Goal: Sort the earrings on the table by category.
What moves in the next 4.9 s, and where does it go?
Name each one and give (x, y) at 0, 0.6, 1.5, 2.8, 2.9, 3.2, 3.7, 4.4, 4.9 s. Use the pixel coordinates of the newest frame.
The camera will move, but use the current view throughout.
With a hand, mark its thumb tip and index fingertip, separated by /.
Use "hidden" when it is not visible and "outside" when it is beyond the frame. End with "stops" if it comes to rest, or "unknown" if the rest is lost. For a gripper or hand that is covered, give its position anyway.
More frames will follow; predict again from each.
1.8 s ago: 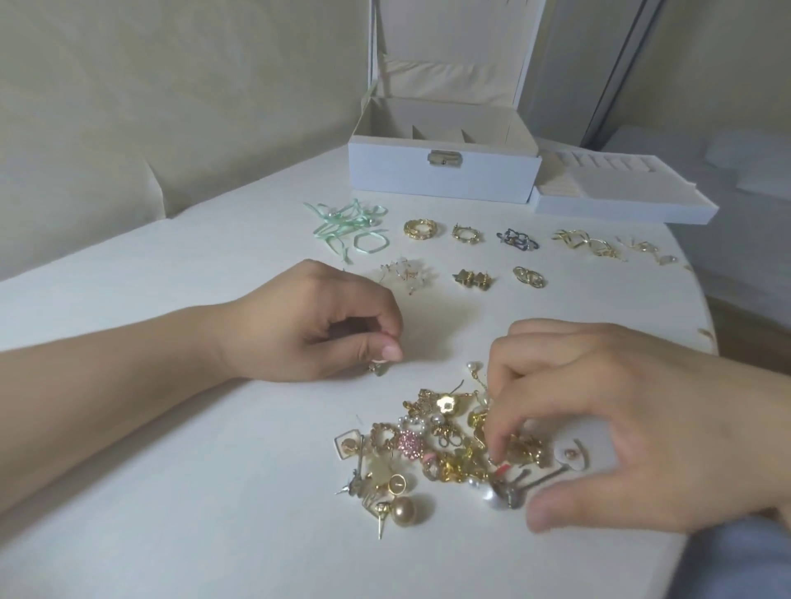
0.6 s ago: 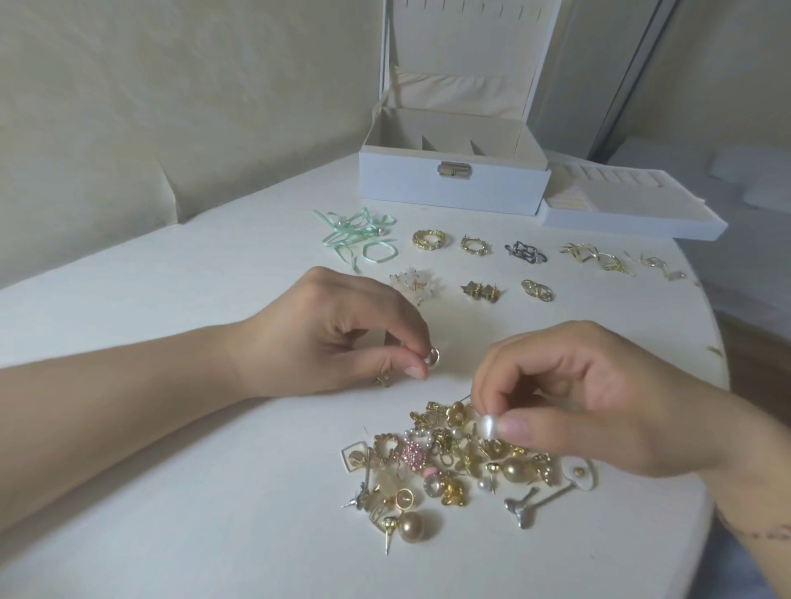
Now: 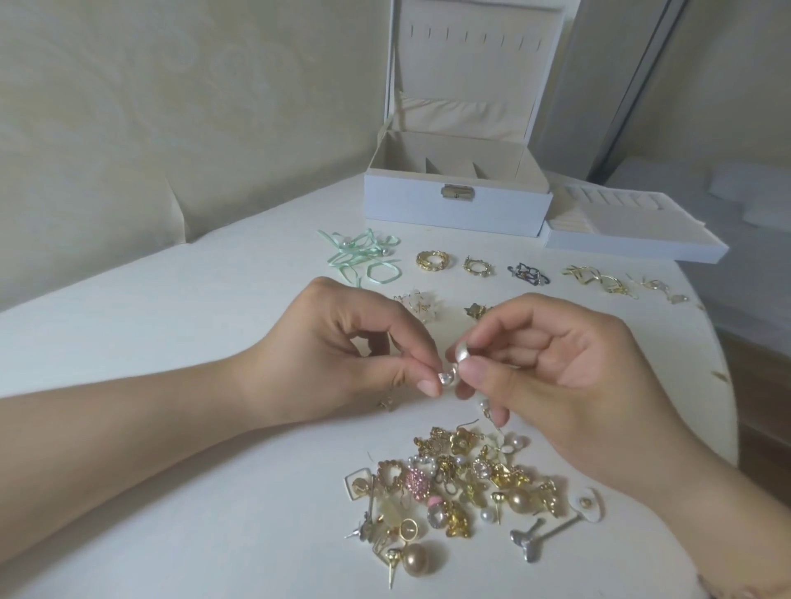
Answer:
silver ball stud earring: (449, 377) (589, 278) (582, 311) stops
silver ball stud earring with red post: (462, 352) (590, 280) (594, 314) stops
white disc earring: (587, 504) (587, 504) (590, 503) (395, 318) (395, 317) (397, 317) (531, 309) (649, 301) (647, 307)
cream disc earring: (392, 511) (392, 511) (392, 511) (386, 518) (379, 524) (397, 418) (416, 349) (656, 300) (638, 319)
left hand: (443, 373)/(439, 361) (443, 357)/(433, 352) (417, 304)/(425, 310) (401, 301)/(416, 285) (402, 303)/(415, 287) (409, 306)/(410, 301) (442, 318)/(421, 332) (455, 360)/(466, 337) (456, 353)/(456, 345)
right hand: (462, 375)/(475, 362) (584, 288)/(582, 277) (599, 532)/(566, 473) (384, 555)/(371, 514) (374, 554)/(366, 524) (408, 418)/(395, 415) (424, 349)/(413, 344) (651, 307)/(648, 303) (644, 319)/(625, 304)

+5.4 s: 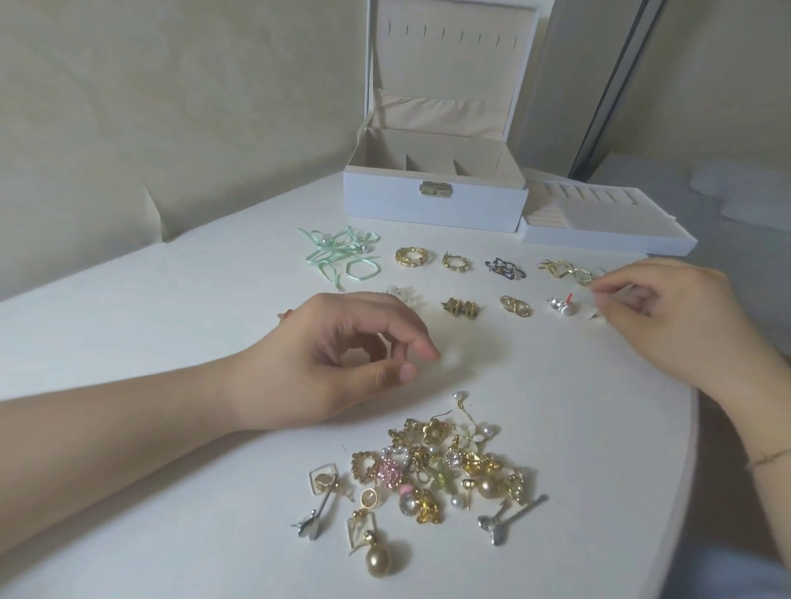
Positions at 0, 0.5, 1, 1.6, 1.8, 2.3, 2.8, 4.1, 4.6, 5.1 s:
white flower earring with pearl drops: (473, 424) (470, 424) (463, 395) (389, 296) (376, 303) (377, 305) (392, 299) (390, 298) (388, 299) (386, 323)
white flower earring with pearl drops: (444, 478) (444, 478) (444, 478) (444, 478) (444, 478) (444, 478) (444, 478) (444, 478) (450, 502) (467, 375)
left hand: (415, 364)/(432, 357) (409, 346)/(427, 343) (416, 332)/(424, 327) (400, 306)/(393, 296) (393, 295)/(387, 299) (393, 298)/(377, 303) (392, 304)/(382, 303) (392, 302)/(385, 300) (393, 302)/(385, 302) (401, 320)/(389, 313)
right hand: (599, 300)/(596, 295) (474, 431)/(460, 418) (459, 400)/(472, 391) (415, 424)/(421, 410) (418, 494)/(392, 462) (519, 537)/(492, 478) (421, 525)/(388, 474) (449, 513)/(452, 511) (447, 541)/(455, 509) (475, 375)/(484, 377)

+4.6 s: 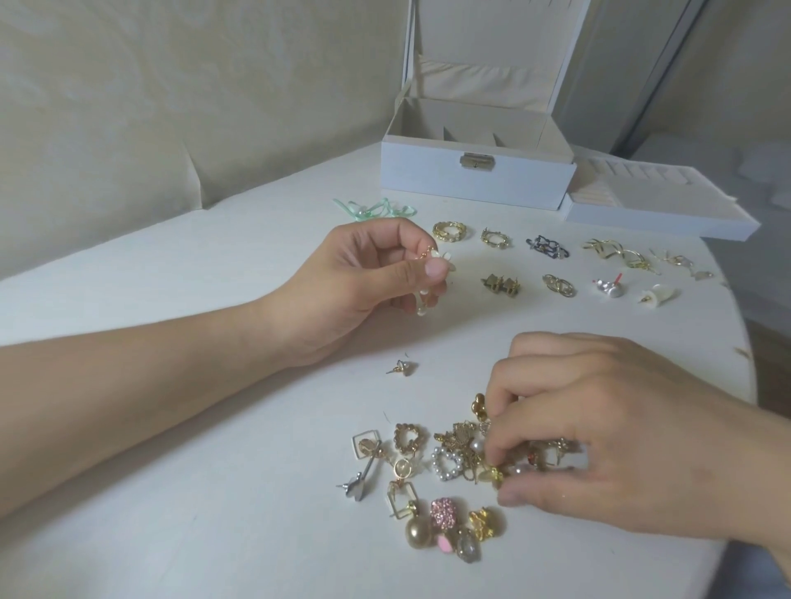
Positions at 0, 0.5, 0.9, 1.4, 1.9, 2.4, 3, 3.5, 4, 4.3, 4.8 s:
white flower earring with pearl drops: (435, 269) (436, 292) (455, 292) (460, 313) (437, 332) (427, 329) (425, 336) (429, 325) (423, 289) (422, 291) hidden
white flower earring with pearl drops: (497, 474) (527, 342) (526, 310) (484, 297) (466, 296) (458, 288) (455, 289) (468, 302) (466, 312) (474, 288) (470, 294)
left hand: (442, 271)/(434, 271) (457, 288)/(439, 282) (446, 302)/(438, 287) (459, 325)/(476, 293) (450, 326)/(458, 296) (449, 325)/(444, 293) (455, 330)/(464, 299) (447, 331)/(467, 302) (460, 325)/(467, 302) (483, 316)/(470, 320) (458, 295)/(465, 332)
right hand: (494, 512)/(501, 482) (536, 347)/(542, 350) (518, 313)/(519, 323) (494, 292)/(493, 290) (467, 303)/(469, 267) (464, 318)/(464, 257) (455, 325)/(467, 282) (487, 305)/(485, 268) (466, 316)/(465, 257) (479, 287)/(477, 234) (494, 294)/(471, 235)

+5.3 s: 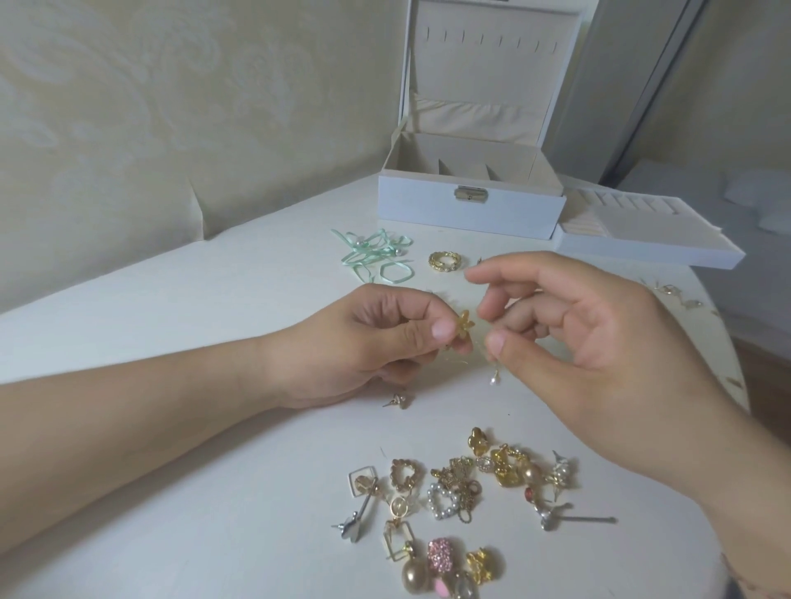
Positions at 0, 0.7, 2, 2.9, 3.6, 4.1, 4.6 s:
white flower earring with pearl drops: hidden (405, 336) (403, 336) (424, 274) (379, 335) (345, 381) (345, 381)
white flower earring with pearl drops: (465, 326) (467, 360) (452, 337) (452, 307) (323, 336) (314, 366) (302, 398)
small rhinestone stud earring: (398, 400) (398, 400) (398, 400) (398, 400) (398, 400) (398, 400) (412, 378)
left hand: (453, 338)/(456, 360) (454, 329)/(455, 360) (455, 334)/(447, 337) (422, 270)/(422, 252) (293, 188)/(308, 194) (304, 191)/(322, 204) (324, 207)/(341, 223)
right hand: (488, 335)/(461, 282) (471, 357)/(462, 350) (458, 384)/(458, 349) (442, 277)/(420, 275) (315, 342)/(283, 355) (375, 333)/(308, 347) (304, 402)/(298, 390)

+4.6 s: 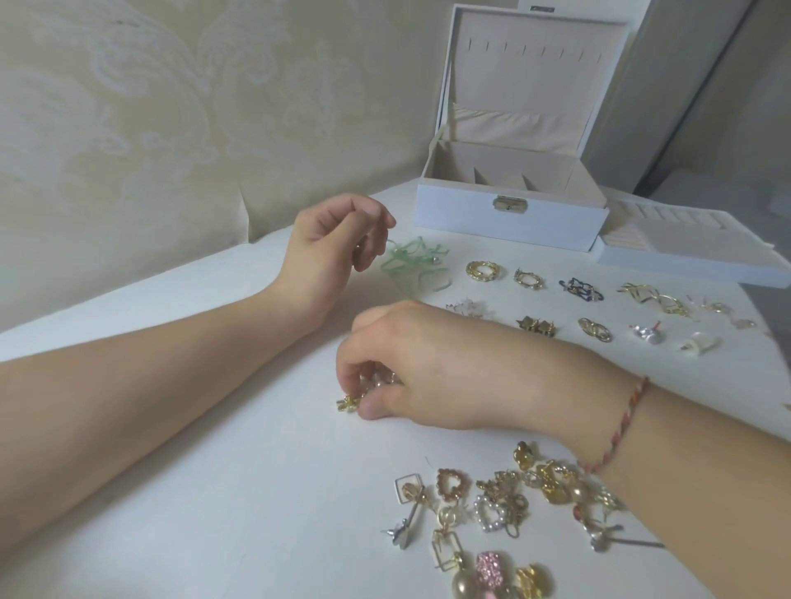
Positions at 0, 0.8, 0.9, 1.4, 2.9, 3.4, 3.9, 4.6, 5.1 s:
small rhinestone stud earring: (457, 389) (482, 353) (497, 323) (519, 343) (451, 337) (440, 363) (458, 384) stops
small rhinestone stud earring: (608, 498) (608, 498) (608, 498) (608, 498) (475, 380) (462, 386) (473, 393) stops
gold rose stud earring: (524, 453) (524, 453) (524, 453) (524, 453) (524, 453) (524, 453) (523, 453) (523, 366) (514, 350)
left hand: (371, 215)/(387, 231) (470, 298)/(459, 318) (494, 295)/(487, 336) (516, 346)/(510, 353) (452, 326)/(452, 333) (418, 345)/(437, 357) (429, 361)/(462, 366) (505, 343)/(501, 348) (499, 353)/(502, 351)
right hand: (351, 406)/(344, 395) (480, 360)/(477, 359) (502, 332)/(498, 329) (581, 418)/(557, 401) (461, 389)/(461, 389) (459, 403)/(442, 377) (520, 465)/(507, 443) (530, 363)/(531, 368) (531, 449)/(530, 436)

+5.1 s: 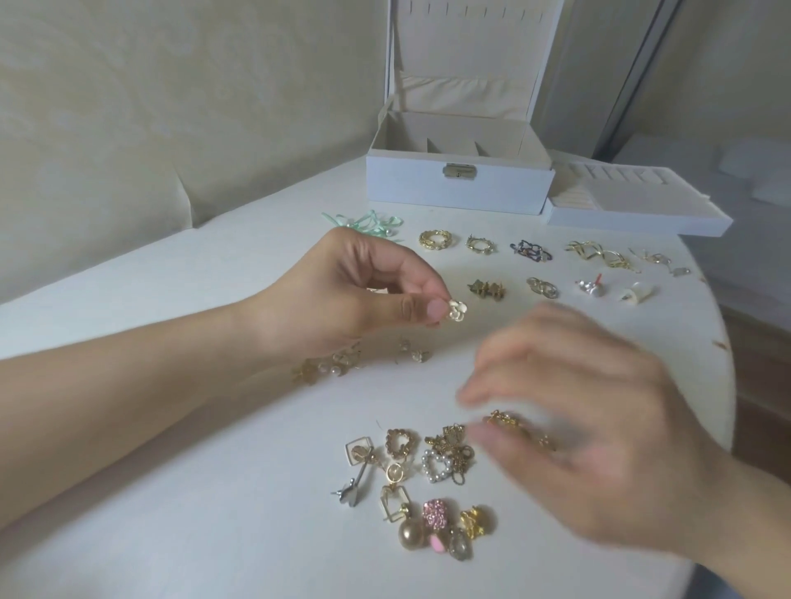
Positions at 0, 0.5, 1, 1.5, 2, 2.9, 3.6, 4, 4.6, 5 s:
gold rose stud earring: (456, 310) (444, 294) (463, 356) (482, 352) (485, 354) (475, 353) (476, 353) (473, 347) stops
yellow gold stud earring: (473, 521) (477, 524) (532, 354) (493, 348) (494, 349) (484, 509) (481, 494) stops
gold rose stud earring: (546, 442) (546, 442) (546, 442) (546, 442) (546, 442) hidden (537, 443) (498, 328) (489, 351) (482, 345)
left hand: (439, 313)/(442, 311) (435, 297)/(435, 297) (457, 352)/(461, 354) (482, 344)/(484, 341) (480, 347)/(480, 343) (479, 356)/(471, 348) (482, 356)/(469, 349) (479, 349)/(467, 346) stops
right hand: (468, 399)/(467, 388) (463, 515)/(467, 508) (533, 342)/(527, 361) (489, 337)/(487, 349) (495, 344)/(480, 340) (490, 512)/(487, 504) (543, 466)/(525, 442) (492, 330)/(498, 327) (494, 358)/(487, 350) (477, 349)/(491, 344)

